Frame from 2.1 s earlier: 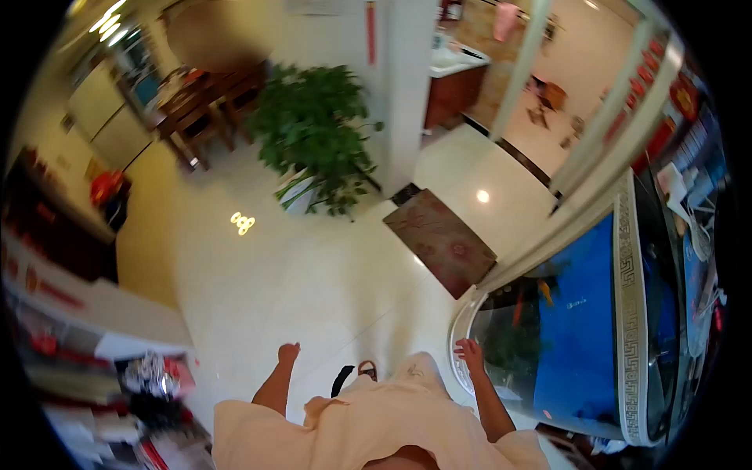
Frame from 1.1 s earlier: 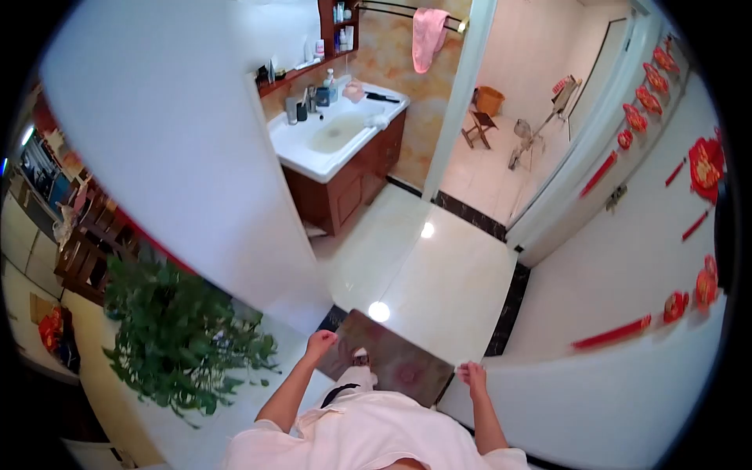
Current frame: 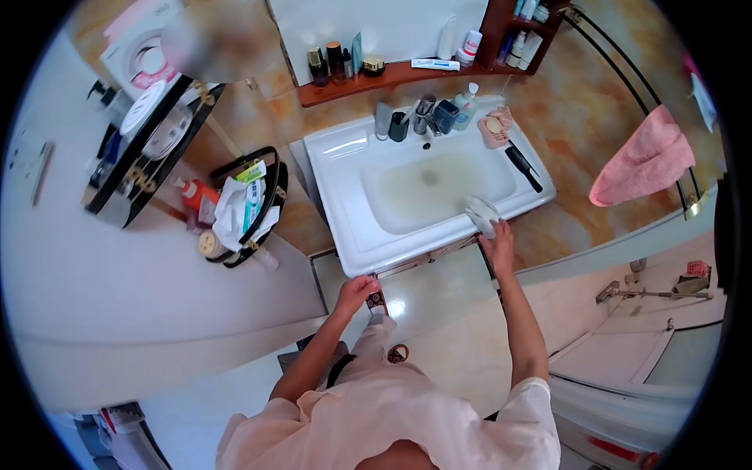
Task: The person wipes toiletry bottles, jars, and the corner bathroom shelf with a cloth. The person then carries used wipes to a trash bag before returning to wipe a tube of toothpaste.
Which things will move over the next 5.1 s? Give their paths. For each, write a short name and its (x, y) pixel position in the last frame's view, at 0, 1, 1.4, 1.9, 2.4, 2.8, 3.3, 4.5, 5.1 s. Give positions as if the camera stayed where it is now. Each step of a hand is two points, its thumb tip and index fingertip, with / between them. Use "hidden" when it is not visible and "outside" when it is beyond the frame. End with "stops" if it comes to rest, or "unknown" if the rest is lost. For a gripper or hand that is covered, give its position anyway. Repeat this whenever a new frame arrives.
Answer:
white cleaning cloth: (482, 215) (399, 191) (375, 177) (383, 167) (392, 163) (388, 149) (363, 160) (241, 92) (239, 145)
left hand: (373, 284)/(375, 284) (367, 175)/(370, 175) (343, 187)/(327, 191) (384, 175)/(362, 169) (392, 177)/(385, 170) (375, 160)/(366, 147) (357, 167)/(342, 148) (255, 161)/(235, 152) (268, 162)/(244, 156)
right hand: (479, 242)/(490, 224) (418, 167)/(414, 170) (394, 144)/(387, 145) (389, 149)/(385, 148) (395, 128)/(385, 132) (397, 123)/(389, 125) (361, 131)/(354, 127) (239, 127)/(223, 123) (251, 150)/(239, 134)

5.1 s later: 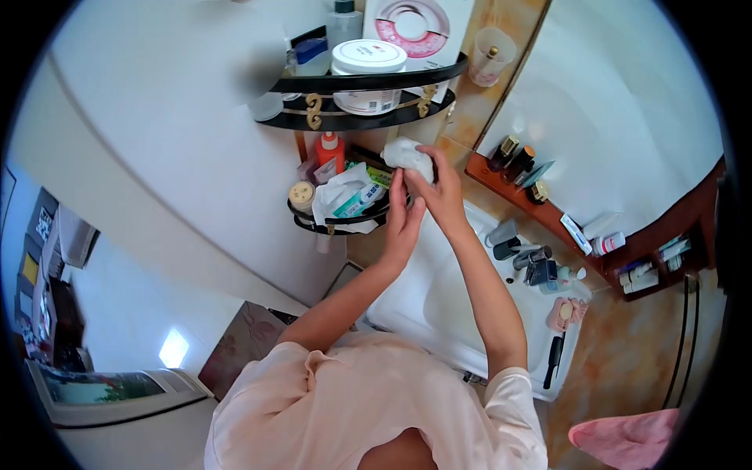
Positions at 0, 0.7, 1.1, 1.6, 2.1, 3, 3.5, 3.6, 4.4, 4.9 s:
white cleaning cloth: (407, 157) (408, 147) (438, 210) (467, 171) (479, 213) (477, 269) (479, 248) (497, 249) (509, 226) (535, 241)
white round cream jar: (368, 73) (368, 73) (368, 73) (370, 72) (368, 50) (461, 283) (468, 272) (469, 270) (476, 230) (497, 251)
left hand: (416, 196)/(401, 170) (395, 148)/(385, 138) (422, 249)/(428, 213) (374, 58)/(356, 17) (385, 49)/(364, 14) (467, 303)/(467, 243) (479, 282)/(483, 242) (480, 281)/(483, 243) (490, 246)/(482, 205) (498, 235)/(494, 216)
right hand: (414, 174)/(417, 152) (473, 259)/(472, 243) (429, 233)/(445, 194) (470, 181)/(489, 148) (483, 220)/(499, 193) (476, 279)/(471, 272) (482, 264)/(485, 244) (489, 257)/(492, 238) (504, 232)/(520, 214) (532, 247)/(541, 235)

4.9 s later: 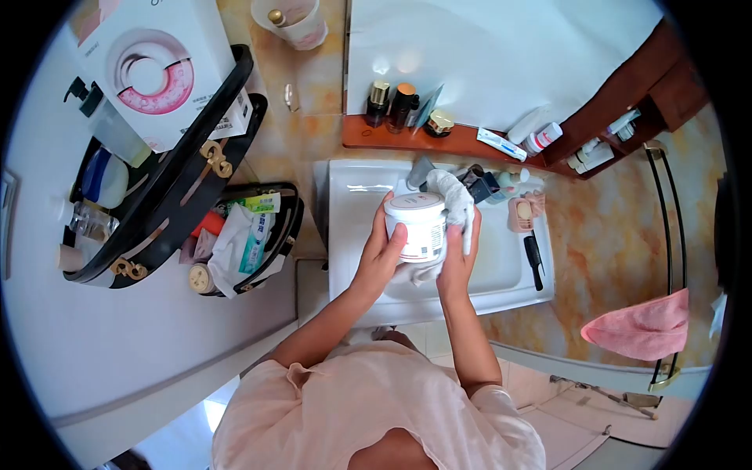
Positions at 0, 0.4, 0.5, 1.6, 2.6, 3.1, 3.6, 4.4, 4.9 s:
white cleaning cloth: (454, 209) (457, 219) (406, 233) (408, 241) (412, 251) (423, 248) (431, 242) (445, 259) (461, 275)
white round cream jar: (416, 227) (420, 227) (414, 225) (363, 210) (368, 242) (381, 239) (393, 250) (366, 231) (361, 197)
left hand: (405, 227)/(394, 196) (424, 250)/(414, 208) (427, 248)/(399, 194) (345, 231)/(358, 211) (374, 246)/(363, 208) (351, 220)/(382, 198) (359, 227)/(382, 209) (374, 248)/(356, 218) (374, 214)/(345, 184)
right hand: (452, 222)/(459, 194) (443, 241)/(457, 207) (407, 260)/(405, 227) (467, 249)/(470, 227) (417, 251)/(418, 215) (424, 259)/(431, 214) (428, 241)/(431, 212) (465, 233)/(450, 231) (483, 255)/(471, 250)

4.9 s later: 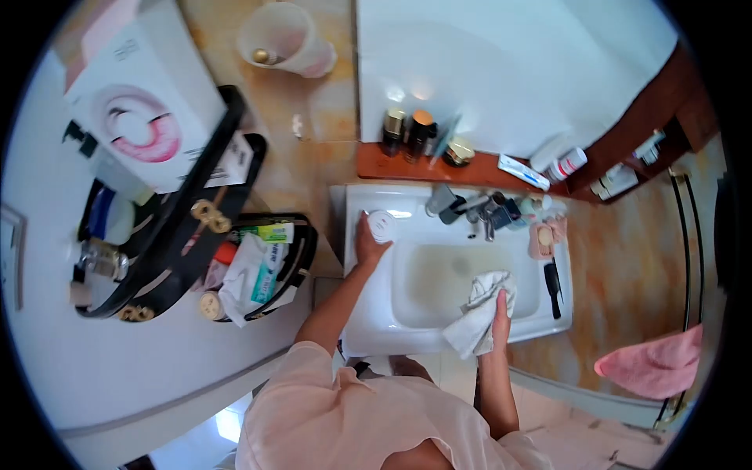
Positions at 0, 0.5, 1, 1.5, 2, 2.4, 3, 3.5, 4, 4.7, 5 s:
white cleaning cloth: (479, 311) (449, 291) (437, 300) (454, 307) (453, 333) (474, 320) (481, 322) (478, 311) (466, 305) (419, 291) (418, 297)
white and pink product box: (139, 112) (139, 112) (169, 69) hidden (463, 279) (396, 216) (389, 191) (387, 196) (402, 200) (394, 227) (394, 227)
left hand: (392, 243)/(363, 212) (250, 299)/(146, 249) unknown
right hand: (503, 291)/(490, 285) (465, 266)/(450, 259) (453, 270)/(435, 260) (474, 279)/(457, 270) (477, 290)/(457, 279) (493, 296)/(478, 288) (500, 300)/(486, 294) (496, 289)/(483, 283) (482, 280)/(468, 276) (431, 263)/(415, 262) (430, 265)/(413, 264)

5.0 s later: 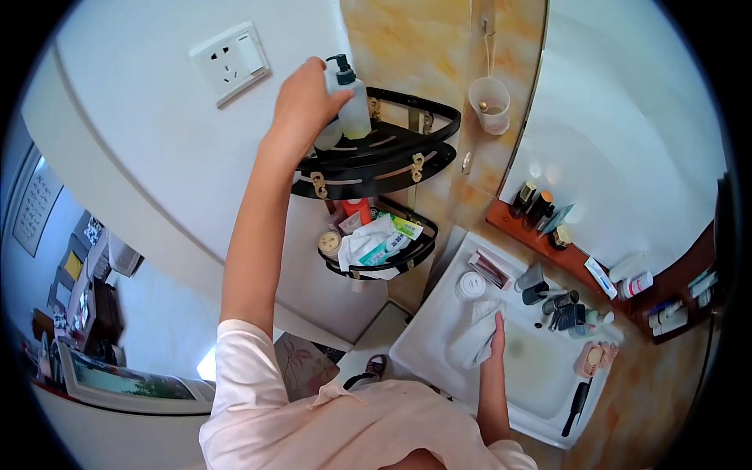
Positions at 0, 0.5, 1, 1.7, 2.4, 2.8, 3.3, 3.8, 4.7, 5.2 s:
white cleaning cloth: (476, 333) (475, 333) (512, 302) (559, 333) (570, 322) (567, 332) (554, 310) (564, 326) (533, 328) (531, 350)
frosted bottle with green pump: (351, 105) (359, 107) (449, 135) (556, 299) (561, 301) (554, 296) (571, 285) (552, 297) (539, 301) (517, 330)
left hand: (349, 92)/(320, 68) (366, 100)/(339, 86) (461, 123)/(446, 86) (546, 319)/(557, 272) (550, 308)/(562, 280) (541, 290)/(555, 274) (544, 308)/(558, 275) (537, 315)/(552, 273) (518, 320)/(539, 283) (500, 345)/(527, 325)
right hand: (498, 311)/(486, 305) (498, 311)/(485, 304) (533, 296)/(534, 279) (583, 319)/(583, 307) (575, 306)/(586, 299) (584, 328)/(591, 319) (544, 309)/(570, 292) (572, 314)/(602, 296) (552, 301)/(570, 294) (561, 324)/(557, 293)

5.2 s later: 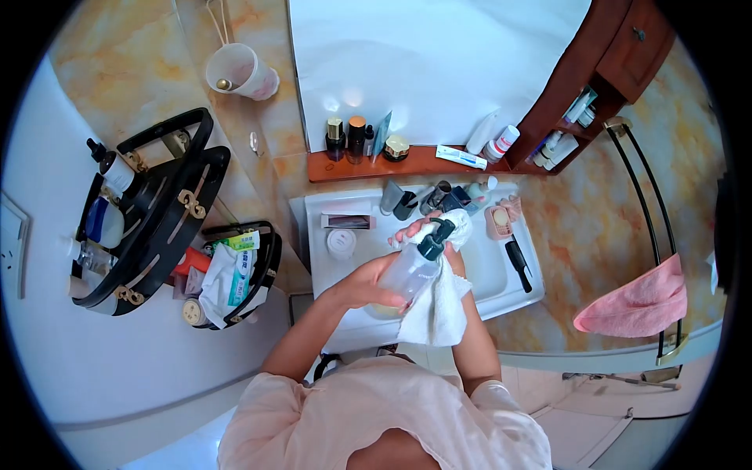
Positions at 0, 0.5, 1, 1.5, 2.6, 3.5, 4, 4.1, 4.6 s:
white cleaning cloth: (439, 287) (432, 271) (444, 282) (434, 263) (434, 244) (375, 298) (386, 302) (423, 290) (418, 240)
frosted bottle with green pump: (411, 270) (406, 264) (404, 283) (408, 243) (401, 236) (375, 217) (382, 223) stops
left hand: (406, 301)/(417, 259) (413, 289)/(405, 248) (402, 318)/(410, 276) (406, 268)/(392, 231) (383, 239)/(390, 215) (350, 205)/(392, 221) (364, 212)/(399, 227) (363, 213)/(396, 219) (363, 218)/(394, 226)
right hand: (453, 245)/(426, 215) (435, 256)/(432, 221) (434, 262)/(431, 234) (416, 259)/(439, 229) (423, 234)/(431, 208) (376, 307)/(364, 284) (390, 306)/(383, 283) (417, 282)/(423, 257) (413, 225)/(414, 198)

